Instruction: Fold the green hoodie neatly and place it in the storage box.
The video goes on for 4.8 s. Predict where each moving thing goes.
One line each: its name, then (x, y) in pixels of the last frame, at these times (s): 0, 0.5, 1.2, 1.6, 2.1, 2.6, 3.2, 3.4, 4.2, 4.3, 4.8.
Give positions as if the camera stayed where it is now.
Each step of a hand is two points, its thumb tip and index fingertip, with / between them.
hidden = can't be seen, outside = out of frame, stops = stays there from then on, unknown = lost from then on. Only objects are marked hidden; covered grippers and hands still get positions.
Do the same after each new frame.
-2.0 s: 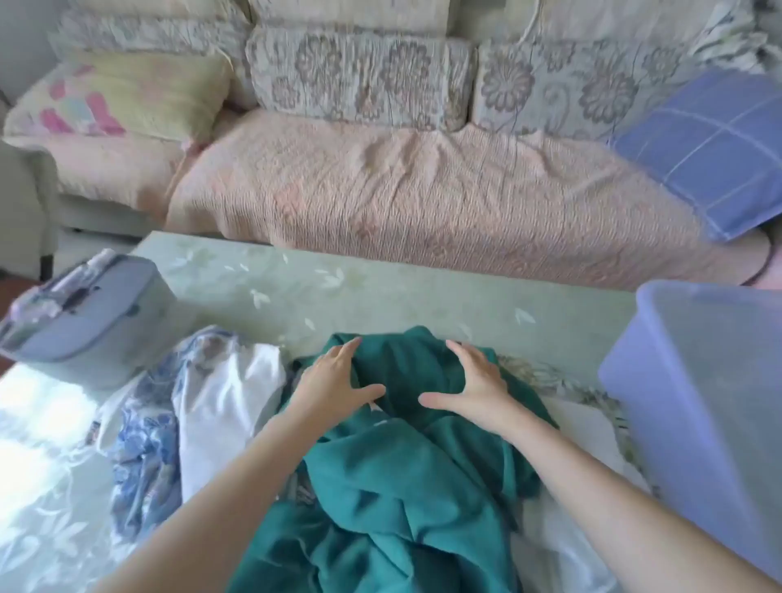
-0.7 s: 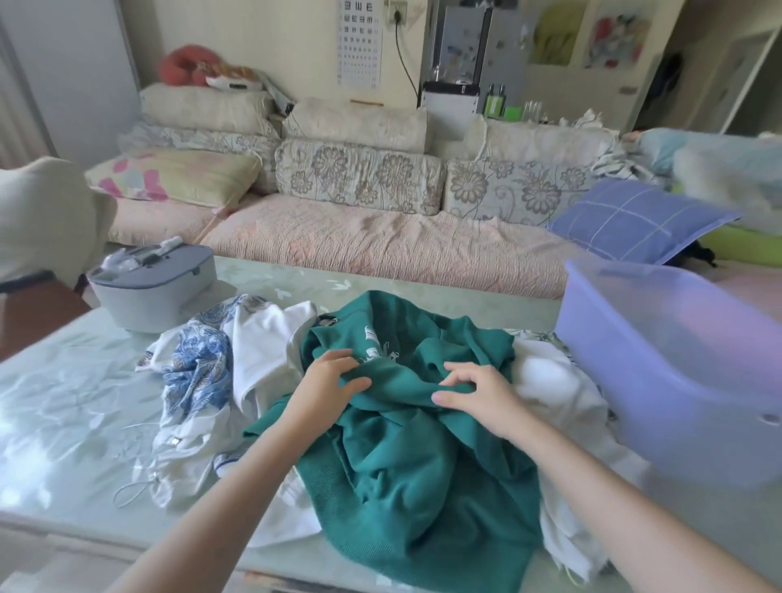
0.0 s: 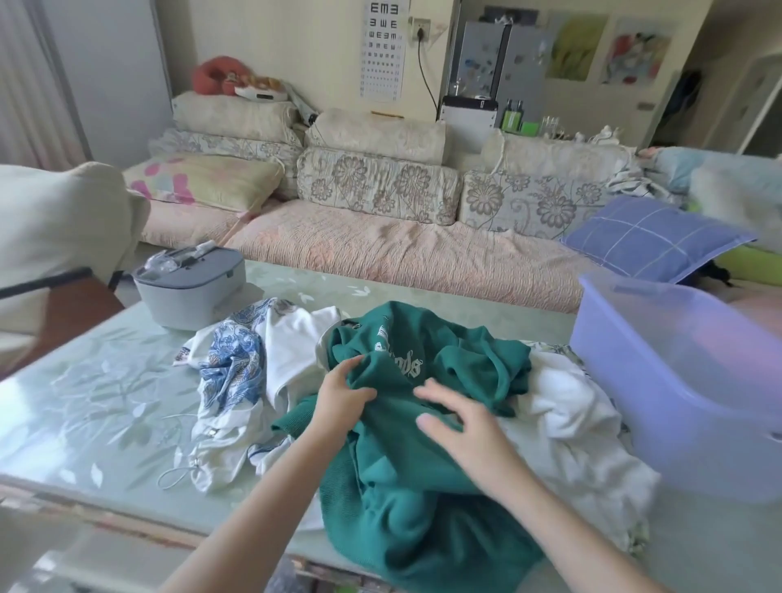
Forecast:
green zip-up hoodie: (409, 434) (380, 417) (355, 408) (350, 404) (363, 412) (379, 431) (402, 439) (402, 434) (387, 383) (404, 388) (425, 395)
left hand: (375, 391)/(365, 354) (285, 369)/(303, 324) (306, 413)/(312, 356) (314, 381)/(326, 360) (294, 385)/(320, 345) (352, 439)/(341, 369) (370, 399)/(359, 353) (359, 415)/(356, 380) (329, 329)/(337, 333) (347, 344)/(355, 350) (377, 367)/(363, 362)
right hand: (415, 418)/(411, 384) (393, 462)/(390, 427) (409, 451)/(403, 427) (364, 413)/(368, 415) (452, 371)/(462, 361) (435, 426)/(450, 404) (449, 429)/(424, 379) (422, 460)/(422, 433) (381, 290)/(383, 284) (429, 323)/(420, 313) (414, 350)/(424, 370)

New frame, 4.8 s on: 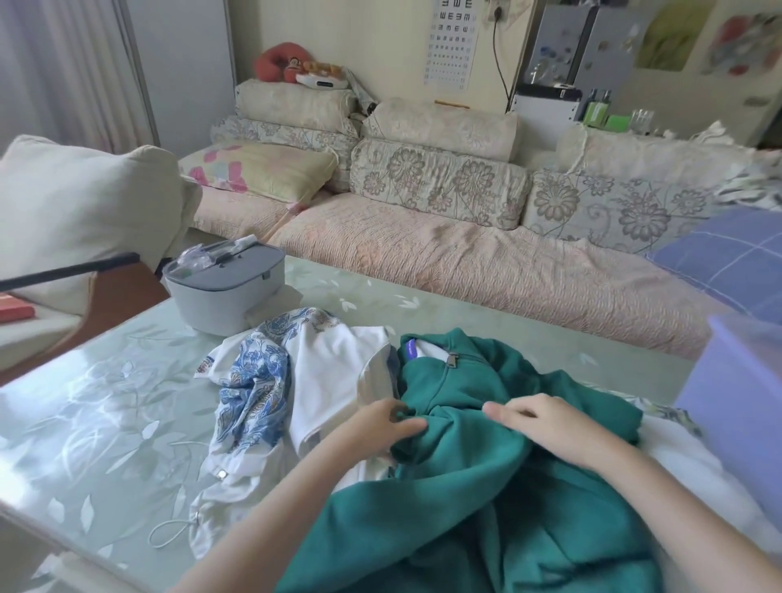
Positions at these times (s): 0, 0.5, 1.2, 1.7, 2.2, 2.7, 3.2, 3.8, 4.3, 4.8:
green zip-up hoodie: (495, 477) (504, 476) (490, 458) (521, 454) (478, 429) (465, 442) (481, 443) (477, 441) (476, 433) (482, 430)
left hand: (427, 419)/(410, 404) (483, 380)/(480, 386) (448, 430)/(427, 401) (484, 356)/(473, 320) (442, 299)/(457, 244) (449, 406)/(444, 365) (495, 398)/(480, 372) (492, 390)/(488, 354) (484, 373)/(463, 341) (534, 448)/(522, 412)
right hand: (482, 409)/(490, 430) (494, 421)/(504, 435) (417, 363)/(428, 350) (535, 349)/(531, 349) (515, 318)/(514, 330) (539, 416)/(562, 388) (721, 347)/(695, 332) (556, 371)/(562, 356) (598, 351)/(599, 343) (585, 398)/(579, 394)

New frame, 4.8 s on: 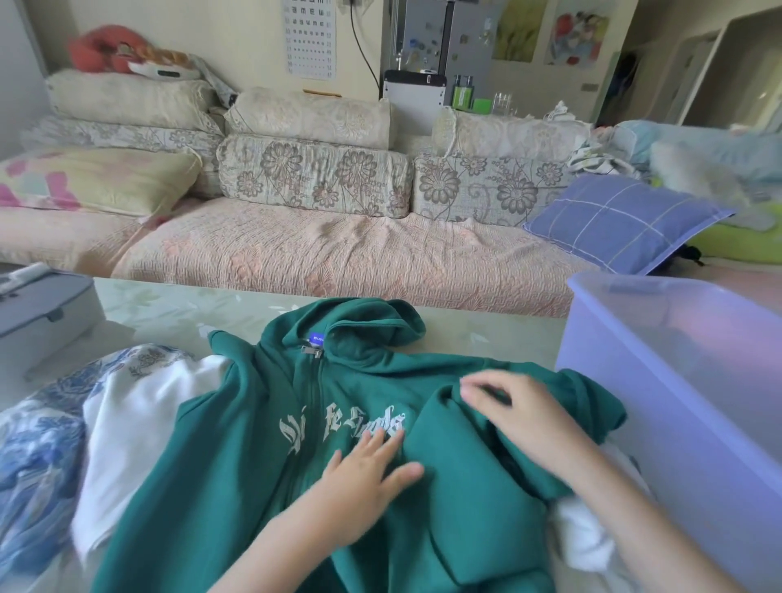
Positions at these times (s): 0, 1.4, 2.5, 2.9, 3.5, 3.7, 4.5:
green zip-up hoodie: (354, 459) outside outside outside outside outside outside
left hand: (415, 463)/(403, 421) outside outside outside outside outside outside
right hand: (458, 394)/(453, 389) outside outside outside outside outside outside

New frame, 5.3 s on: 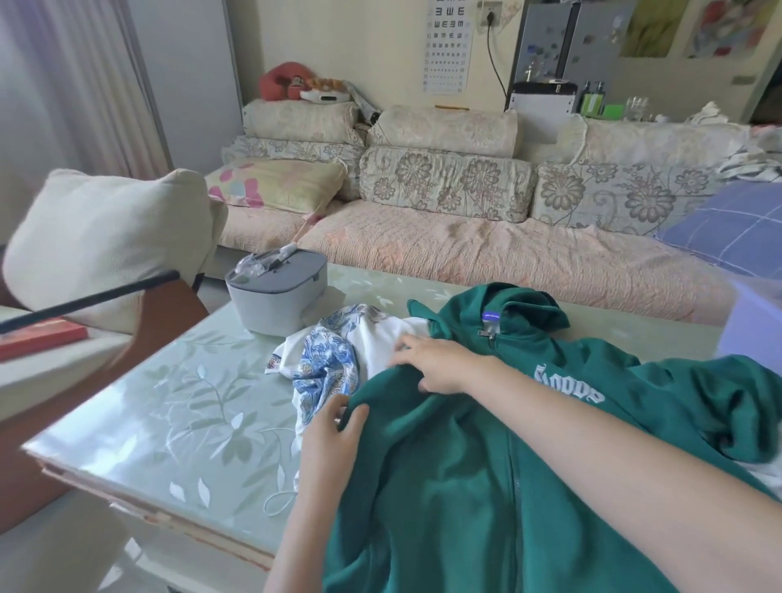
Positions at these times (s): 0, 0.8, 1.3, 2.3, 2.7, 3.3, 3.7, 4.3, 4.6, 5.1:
green zip-up hoodie: (513, 465) (487, 415) (499, 415) (537, 425) (544, 425) (564, 436) (573, 447) (576, 435) (585, 442) (613, 437)
left hand: (361, 405)/(360, 410) (347, 366)/(346, 383) (377, 382)/(393, 368) (461, 441)/(466, 440) (450, 404)/(456, 387) (484, 420)/(490, 398) (473, 428)/(489, 415) (484, 386)/(488, 384) (508, 380)/(509, 387) (586, 463)/(611, 464)
right hand: (425, 378)/(386, 361) (388, 294)/(397, 296) (430, 339)/(452, 316) (437, 371)/(440, 353) (504, 311)/(501, 306) (488, 340)/(480, 329) (502, 378)/(494, 354) (582, 336)/(573, 329) (558, 400)/(546, 392) (572, 353)/(546, 358)

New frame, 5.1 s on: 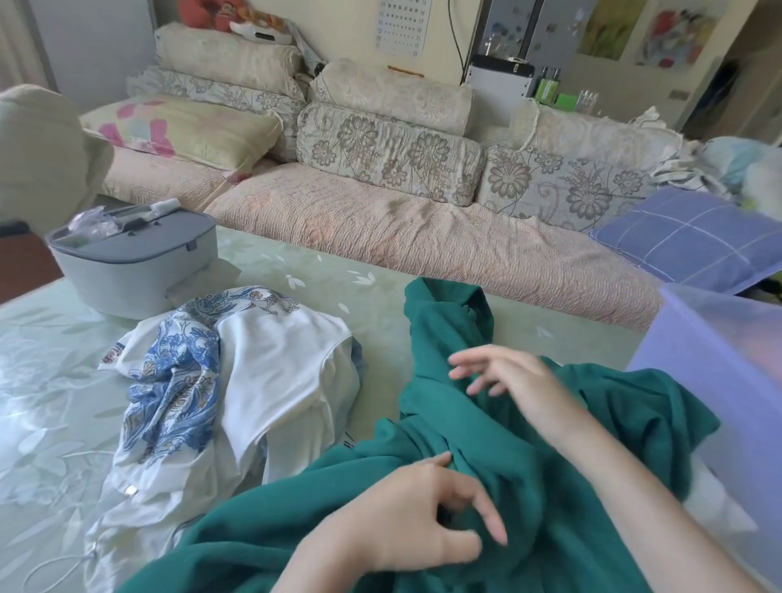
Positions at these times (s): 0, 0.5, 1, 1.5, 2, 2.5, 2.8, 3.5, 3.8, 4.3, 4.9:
green zip-up hoodie: (513, 483) (477, 468) (442, 463) (410, 464) (343, 410) (315, 384) (311, 382) (303, 387) (300, 410) (302, 404) (322, 396)
left hand: (476, 517)/(506, 519) (337, 345)/(361, 348) (286, 365)/(279, 340) (156, 368)/(175, 365) outside outside (20, 372)/(25, 318) (119, 359)/(125, 338) (35, 436)/(107, 399) (152, 372)/(156, 346) (249, 273)/(242, 265)
right hand: (480, 369)/(449, 372) (433, 291)/(414, 286) (290, 341)/(301, 350) (329, 383)/(333, 377) (256, 259)/(264, 251) (211, 304)/(220, 272) (224, 322)/(233, 304) (290, 278)/(294, 278) (268, 314)/(279, 305) (298, 313)/(307, 315) (313, 274)/(326, 272)

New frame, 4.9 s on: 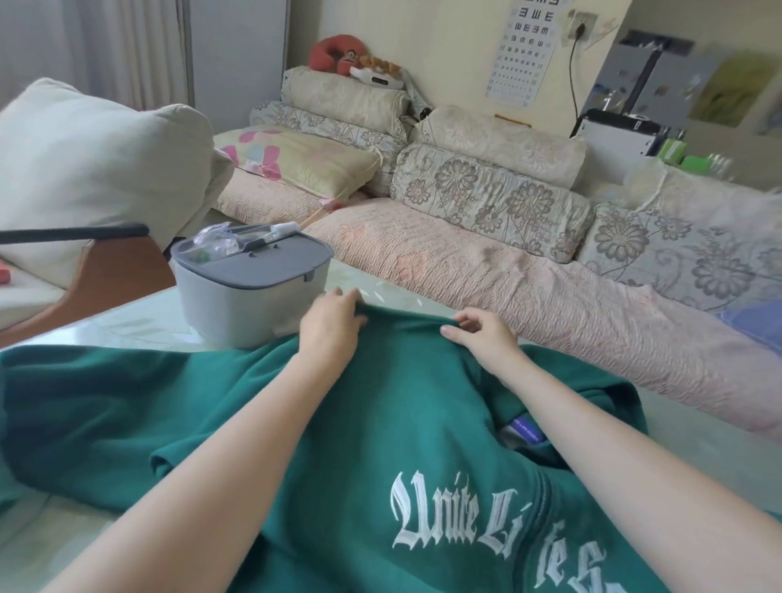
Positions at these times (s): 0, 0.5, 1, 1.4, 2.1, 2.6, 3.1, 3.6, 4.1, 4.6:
green zip-up hoodie: (428, 489) (438, 524) (441, 559) outside outside outside (518, 531) (521, 518) (519, 501) (527, 512)
left hand: (362, 316)/(355, 304) (407, 419)/(396, 379) (301, 454)/(303, 407) outside outside/(149, 561) (458, 488)/(439, 418) (505, 445)/(492, 400) (517, 442)/(498, 397) (519, 446)/(504, 400) (523, 445)/(504, 398)
right hand: (433, 327)/(446, 327) (442, 429)/(432, 397) (446, 444)/(450, 395) outside/(362, 586) outside (647, 588)/(649, 503) (639, 536)/(656, 486) (602, 401)/(624, 397) (594, 370)/(603, 367) (586, 451)/(600, 423)

